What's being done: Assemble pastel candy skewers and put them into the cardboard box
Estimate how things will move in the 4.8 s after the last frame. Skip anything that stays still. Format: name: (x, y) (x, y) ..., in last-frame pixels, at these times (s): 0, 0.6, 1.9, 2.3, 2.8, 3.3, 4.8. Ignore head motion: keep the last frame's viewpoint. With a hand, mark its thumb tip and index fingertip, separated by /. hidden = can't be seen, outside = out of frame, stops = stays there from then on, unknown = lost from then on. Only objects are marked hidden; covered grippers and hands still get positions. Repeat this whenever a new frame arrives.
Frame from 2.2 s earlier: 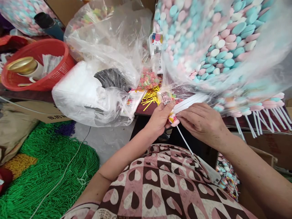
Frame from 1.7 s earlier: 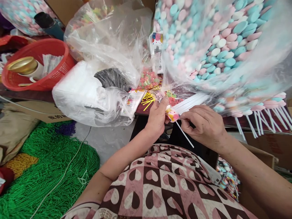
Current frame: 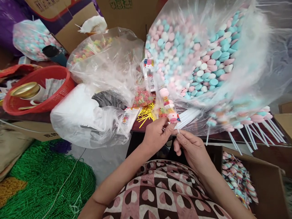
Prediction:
wrapped pastel candy skewer: (169, 107) (165, 113) (163, 113) (166, 111) (180, 124) (182, 126) (128, 110)
left hand: (174, 123)/(170, 129) (172, 130)/(168, 139) (176, 119)/(176, 112) (180, 123)/(182, 123) (188, 143)/(184, 149) (182, 144)/(181, 152) (136, 116)/(137, 121)
right hand: (177, 135)/(170, 133) (177, 131)/(173, 134) (176, 136)/(170, 140) (173, 135)/(173, 150) (182, 127)/(174, 119) (175, 131)/(174, 122) (149, 111)/(149, 110)

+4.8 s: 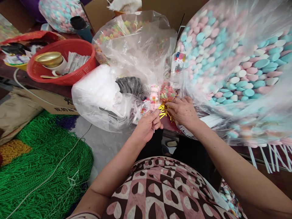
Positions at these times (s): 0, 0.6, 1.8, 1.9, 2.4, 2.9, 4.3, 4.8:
wrapped pastel candy skewer: (154, 100) (153, 101) (155, 98) (156, 96) (154, 93) (159, 96) (164, 99) (176, 102)
gold twist tie: hidden hidden hidden hidden (169, 103) (168, 104) (175, 110) (182, 116)
left hand: (162, 108)/(159, 113) (162, 110)/(159, 114) (166, 106)/(163, 109) (167, 103)/(164, 105) (165, 100)/(161, 104) (169, 104)/(167, 106) (175, 111)/(170, 112) unknown
right hand: (169, 107)/(167, 106) (171, 107)/(167, 107) (173, 104)/(172, 104) (172, 105)/(170, 106) (173, 105)/(171, 106) (171, 107)/(168, 108) (181, 114)/(178, 115) (183, 118)/(181, 121)

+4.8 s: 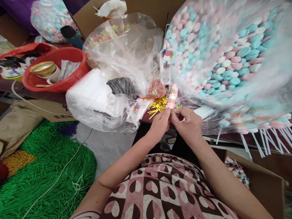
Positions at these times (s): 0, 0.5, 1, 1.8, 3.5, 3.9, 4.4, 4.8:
wrapped pastel candy skewer: (164, 97) (176, 99) (182, 101) (201, 113) (188, 105) (186, 107) (188, 103) (189, 102)
gold twist tie: (172, 110) (176, 111) (179, 114) (185, 125) (182, 117) (177, 115) (182, 116) (182, 116)
right hand: (172, 111)/(171, 115) (179, 112)/(176, 113) (180, 113)/(181, 116) (186, 126)/(182, 121) (184, 120)/(180, 114) (180, 116)/(178, 115) (184, 116)/(184, 116) (187, 115)/(187, 117)

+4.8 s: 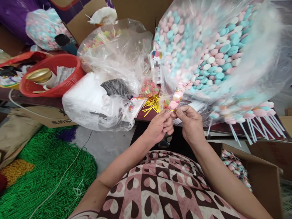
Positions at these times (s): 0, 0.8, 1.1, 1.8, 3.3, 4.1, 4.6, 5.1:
wrapped pastel candy skewer: (177, 97) (173, 99) (173, 97) (173, 122) (237, 152) hidden hidden hidden
clear printed candy wrapper: hidden hidden hidden hidden (144, 103) (144, 103) (139, 104) (137, 104)
right hand: (176, 109)/(177, 111) (174, 112)/(171, 111) (175, 110)/(173, 112) (180, 105)/(177, 107) (244, 158)/(234, 159) unknown

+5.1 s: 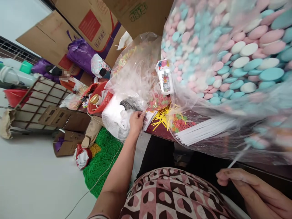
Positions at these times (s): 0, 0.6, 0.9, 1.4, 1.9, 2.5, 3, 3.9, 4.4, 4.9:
clear printed candy wrapper: (147, 117) (162, 144) (181, 154) (168, 151) (171, 147) (179, 149) (200, 166) (225, 198) (208, 182) (139, 153)
left hand: (143, 113)/(143, 114) (161, 142)/(165, 138) (182, 157)/(185, 151) (158, 145)/(159, 149) (164, 146)/(167, 146) (174, 138)/(171, 147) (192, 151)/(189, 156) (210, 179)/(204, 175) (199, 173)/(198, 169) (134, 144)/(141, 151)
right hand: (228, 181)/(223, 177) (197, 163)/(184, 152) (184, 158)/(185, 156) (183, 145)/(184, 152) (177, 143)/(180, 150) (192, 146)/(191, 163) (221, 169)/(217, 184) (244, 204)/(235, 206) (227, 185)/(222, 199) (144, 135)/(148, 133)

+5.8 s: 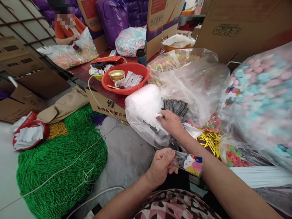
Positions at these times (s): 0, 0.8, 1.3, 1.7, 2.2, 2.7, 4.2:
clear printed candy wrapper: (186, 162) (188, 155) (220, 163) (269, 182) outside outside outside
left hand: (173, 150)/(172, 164) (176, 149)/(174, 161) (208, 157)/(200, 167) (252, 180)/(240, 182) outside/(279, 208) outside/(287, 212) outside/(266, 192)
right hand: (159, 116)/(159, 115) (166, 118)/(164, 118) (242, 139)/(233, 149) outside/(279, 178) outside outside outside

